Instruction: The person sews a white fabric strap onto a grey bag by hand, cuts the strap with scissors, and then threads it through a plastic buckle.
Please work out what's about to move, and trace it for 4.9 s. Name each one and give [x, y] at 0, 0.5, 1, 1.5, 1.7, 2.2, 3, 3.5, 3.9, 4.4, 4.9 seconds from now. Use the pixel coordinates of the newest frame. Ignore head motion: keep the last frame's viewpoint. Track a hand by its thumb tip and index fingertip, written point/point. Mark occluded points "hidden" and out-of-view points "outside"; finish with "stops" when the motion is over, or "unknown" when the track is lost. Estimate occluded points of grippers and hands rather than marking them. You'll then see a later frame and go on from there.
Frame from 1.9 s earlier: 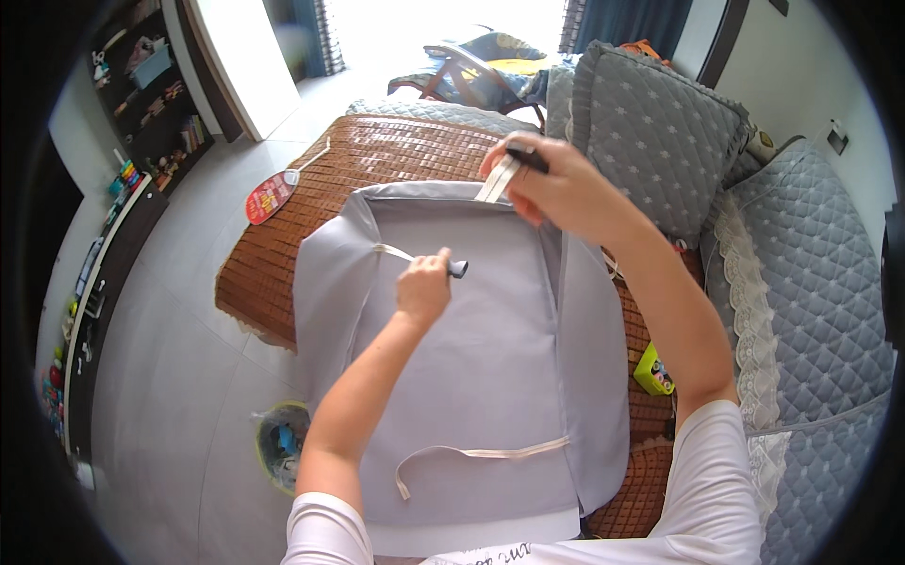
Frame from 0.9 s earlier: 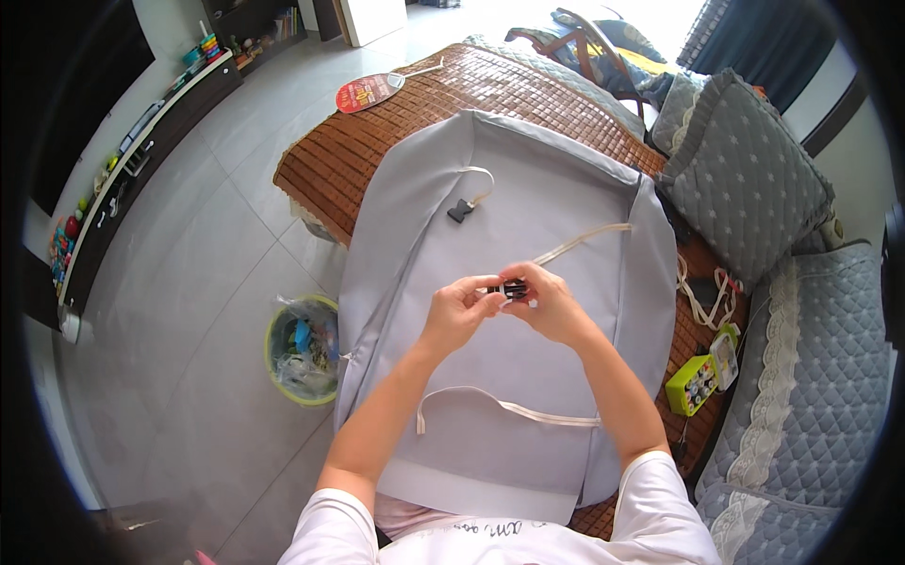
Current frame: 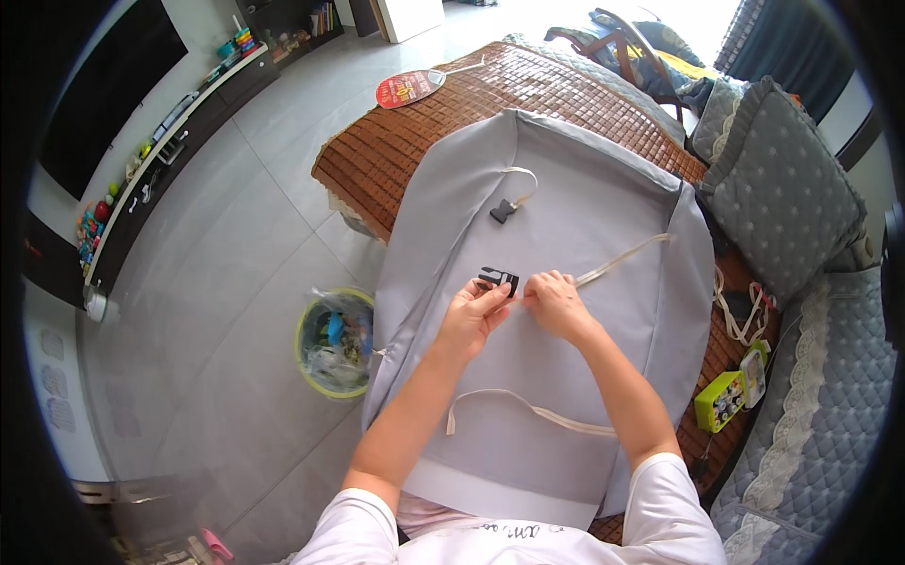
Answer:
black plastic pronged buckle: [498, 280] [547, 288] [559, 298] [564, 299] [566, 293] [576, 284] [572, 293] [571, 289] [566, 292] [510, 282] [537, 331]
white fabric strap: [608, 266] [637, 268] [636, 262] [637, 263] [646, 258] [626, 250] [638, 251] [636, 257] [633, 263] [650, 279] [619, 306]
left hand: [501, 288]/[494, 284] [538, 289]/[542, 276] [554, 296]/[553, 289] [567, 298]/[562, 291] [568, 293]/[562, 287] [575, 288]/[568, 282] [571, 297]/[570, 287] [561, 292]/[564, 284] [559, 289]/[560, 284] [515, 278]/[513, 277] [448, 295]/[427, 284]
right hand: [529, 302]/[529, 296] [564, 287]/[559, 288] [568, 291]/[561, 288] [583, 299]/[576, 291] [607, 290]/[606, 285] [596, 295]/[596, 291] [586, 292]/[594, 286] [578, 311]/[586, 280] [584, 307]/[588, 282] [635, 301]/[632, 295] [554, 334]/[561, 312]

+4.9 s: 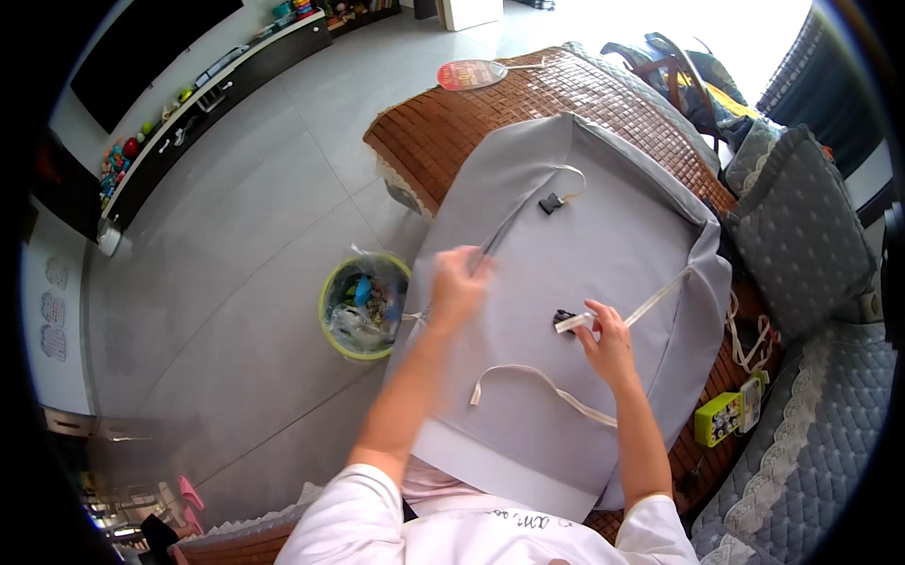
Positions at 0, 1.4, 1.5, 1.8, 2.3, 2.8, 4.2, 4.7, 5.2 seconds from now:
grey fabric bag with rocket print: [554, 311] [759, 312] [761, 314] [747, 312] [732, 321] [730, 351] [606, 335] stops
black plastic pronged buckle: [564, 319] hidden hidden hidden hidden [774, 241] [633, 319] [621, 318] [616, 299]
white fabric strap: [643, 307] hidden hidden hidden hidden hidden [677, 282] stops
left hand: [486, 272]/[467, 258] [724, 563]/[736, 542] [724, 560]/[737, 539] [714, 551]/[727, 533] [700, 543]/[709, 532] [576, 283]/[557, 253] [466, 219]/[491, 206] [448, 272]/[480, 242] [412, 337]/[427, 323]
right hand: [580, 324]/[589, 304] [720, 224]/[709, 206] [723, 223]/[712, 205] [739, 203]/[728, 186] [757, 193]/[745, 174] [760, 207]/[739, 197] [614, 301]/[626, 308] [601, 299]/[605, 306] [599, 297]/[605, 299]

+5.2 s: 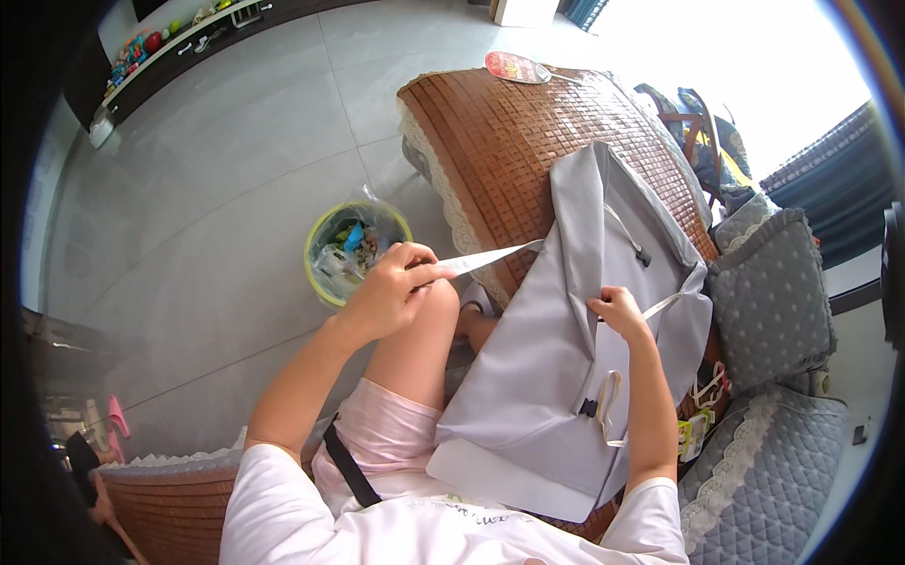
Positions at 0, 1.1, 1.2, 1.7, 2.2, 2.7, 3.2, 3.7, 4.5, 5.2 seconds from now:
grey fabric bag with rocket print: [580, 339] [585, 334] [580, 335] [593, 333] [596, 287] [554, 330] [541, 296] [549, 286] [554, 297] [564, 291]
black plastic pronged buckle: [604, 308] [610, 290] [589, 266] [631, 264] [770, 269] [693, 318] [656, 352] [631, 361] [624, 346] [625, 348]
white fabric strap: [660, 305] [672, 297] [658, 286] [687, 287] hidden hidden hidden hidden hidden hidden
left hand: [425, 287]/[448, 275] [507, 214]/[523, 216] [554, 209]/[562, 213] [548, 339]/[528, 318] [640, 202]/[643, 185] [619, 403]/[631, 339] [563, 240]/[567, 236] [544, 181]/[549, 177] [562, 192]/[574, 182] [585, 289]/[584, 267]
right hand: [589, 302]/[593, 305] [607, 272]/[599, 264] [577, 265]/[579, 244] [632, 236]/[625, 239] [811, 237]/[796, 226] [695, 289]/[685, 287] [659, 329]/[650, 320] [631, 340]/[625, 336] [624, 326]/[619, 324] [621, 326]/[612, 315]

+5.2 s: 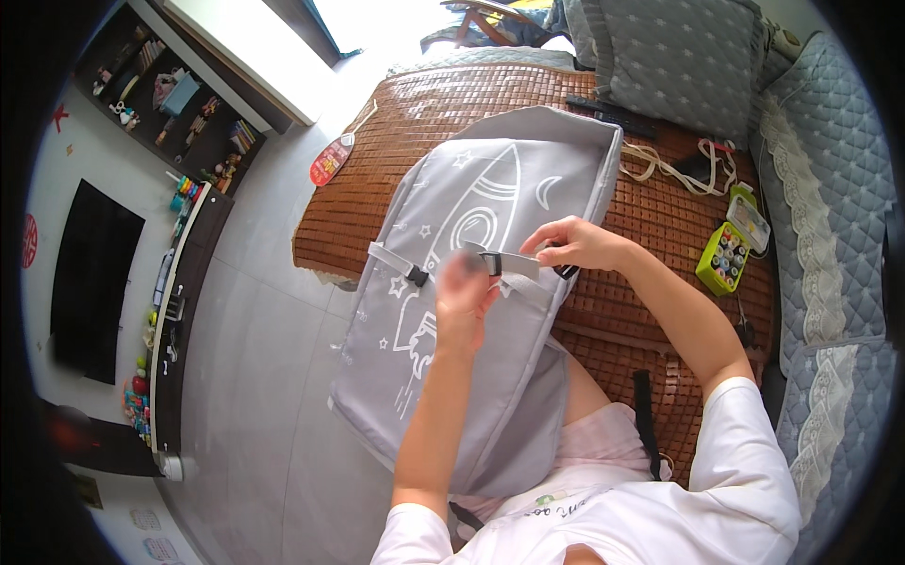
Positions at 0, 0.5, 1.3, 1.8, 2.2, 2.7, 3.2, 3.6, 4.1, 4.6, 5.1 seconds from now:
grey fabric bag with rocket print: [467, 290] [469, 287] [469, 292] [471, 292] [470, 293] [470, 293] [470, 300] [469, 303] [472, 305] [475, 310] [482, 310]
black plastic pronged buckle: [564, 266] [562, 261] [564, 264] [565, 263] [564, 263] [565, 263] [585, 265] [595, 259] [598, 252] [600, 251] [630, 227]
left hand: [479, 270]/[466, 254] [486, 285]/[478, 266] [487, 288]/[477, 266] [487, 286]/[478, 265] [485, 285]/[476, 265] [474, 296]/[473, 272] [471, 324]/[472, 311] [467, 325]/[464, 318] [462, 330]/[460, 329] [570, 365]/[558, 324] [530, 359]/[526, 301]
right hand: [535, 260]/[527, 256] [538, 270]/[531, 265] [540, 272]/[534, 266] [541, 273]/[532, 265] [539, 273]/[532, 266] [540, 271]/[534, 265] [559, 263]/[549, 257] [572, 244]/[563, 245] [591, 239]/[567, 236] [596, 235]/[583, 212] [633, 204]/[617, 196]

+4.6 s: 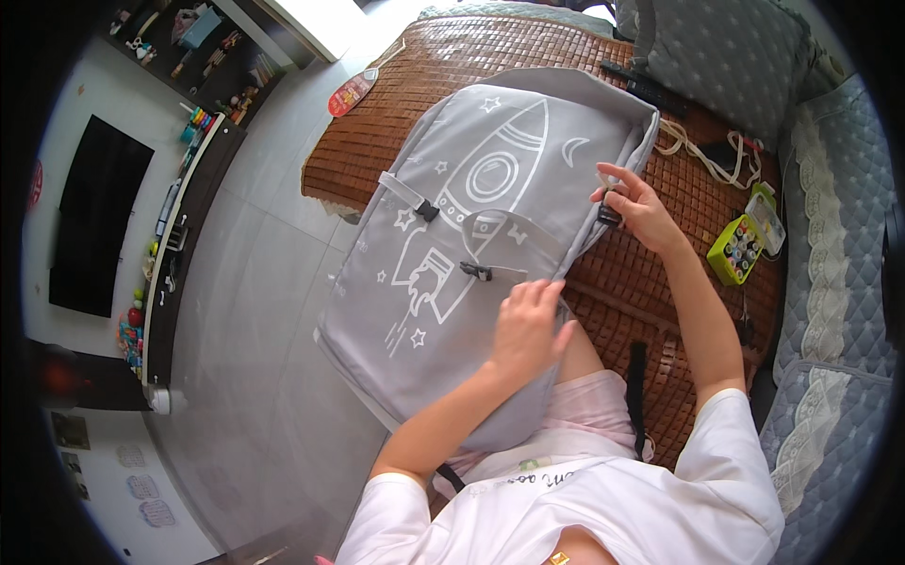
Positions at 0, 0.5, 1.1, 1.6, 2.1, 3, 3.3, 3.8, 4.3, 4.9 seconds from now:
grey fabric bag with rocket print: [474, 254] [483, 256] [478, 262] [496, 262] [508, 254] [385, 139] [256, 221] [443, 265] [420, 236] [449, 257]
black plastic pronged buckle: [609, 212] [643, 191] [662, 135] [663, 225] [618, 207] [793, 56] hidden [674, 66] [607, 193] [536, 247]
white fabric strap: hidden hidden hidden hidden hidden [689, 83] outside [636, 119] [586, 149] [582, 166]
left hand: [565, 324]/[558, 280] [524, 313]/[528, 252] [507, 278]/[520, 234] [423, 261]/[442, 235] [520, 304]/[526, 280] [191, 160]/[190, 162] [116, 183]/[126, 162] [336, 173]/[329, 183] [399, 203]/[408, 198] [398, 226]/[406, 212]
right hand: [607, 194]/[597, 170] [649, 169]/[634, 158] [665, 112]/[653, 105] [671, 207]/[665, 200] [620, 187]/[610, 184] [809, 49]/[793, 28] unknown

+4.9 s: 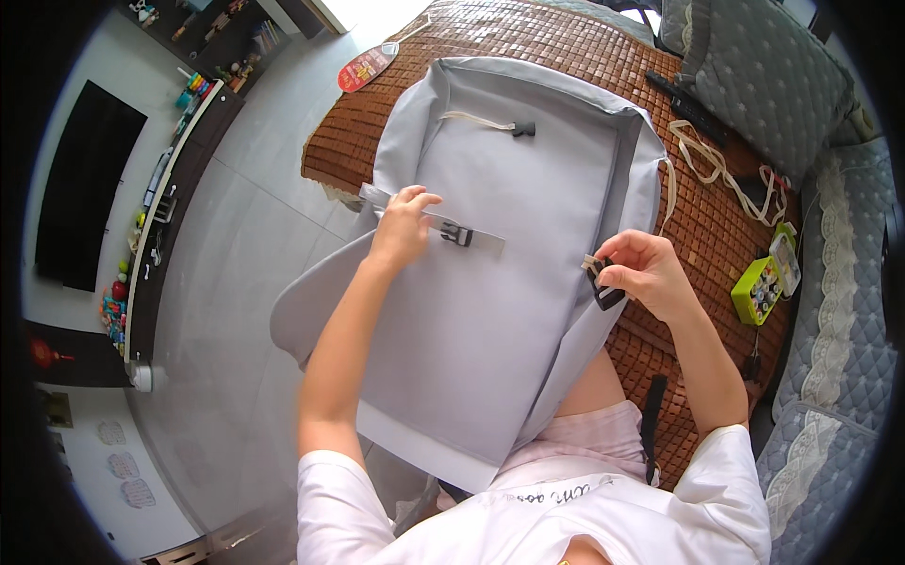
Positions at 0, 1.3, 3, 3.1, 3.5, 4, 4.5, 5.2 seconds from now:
black plastic pronged buckle: [604, 282] [578, 305] [573, 311] [571, 311] [567, 307] [553, 306] [556, 318] [543, 312]
white fabric strap: [667, 205] [664, 253] [645, 240] [644, 238] [632, 258] [604, 247] [604, 249] [589, 240]
left hand: [428, 223]/[439, 208] [565, 305]/[561, 296] [567, 309]/[570, 294] [566, 307]/[568, 295] [564, 306]/[564, 293] [554, 312]/[548, 297] [548, 331]/[549, 319] [440, 236]/[464, 215]
right hand: [600, 273]/[597, 257] [634, 307]/[629, 304] [588, 304]/[578, 296] [588, 301]/[578, 291] [616, 308]/[607, 304] [573, 320]/[579, 312] [574, 323]/[573, 312] [560, 315]/[553, 303]

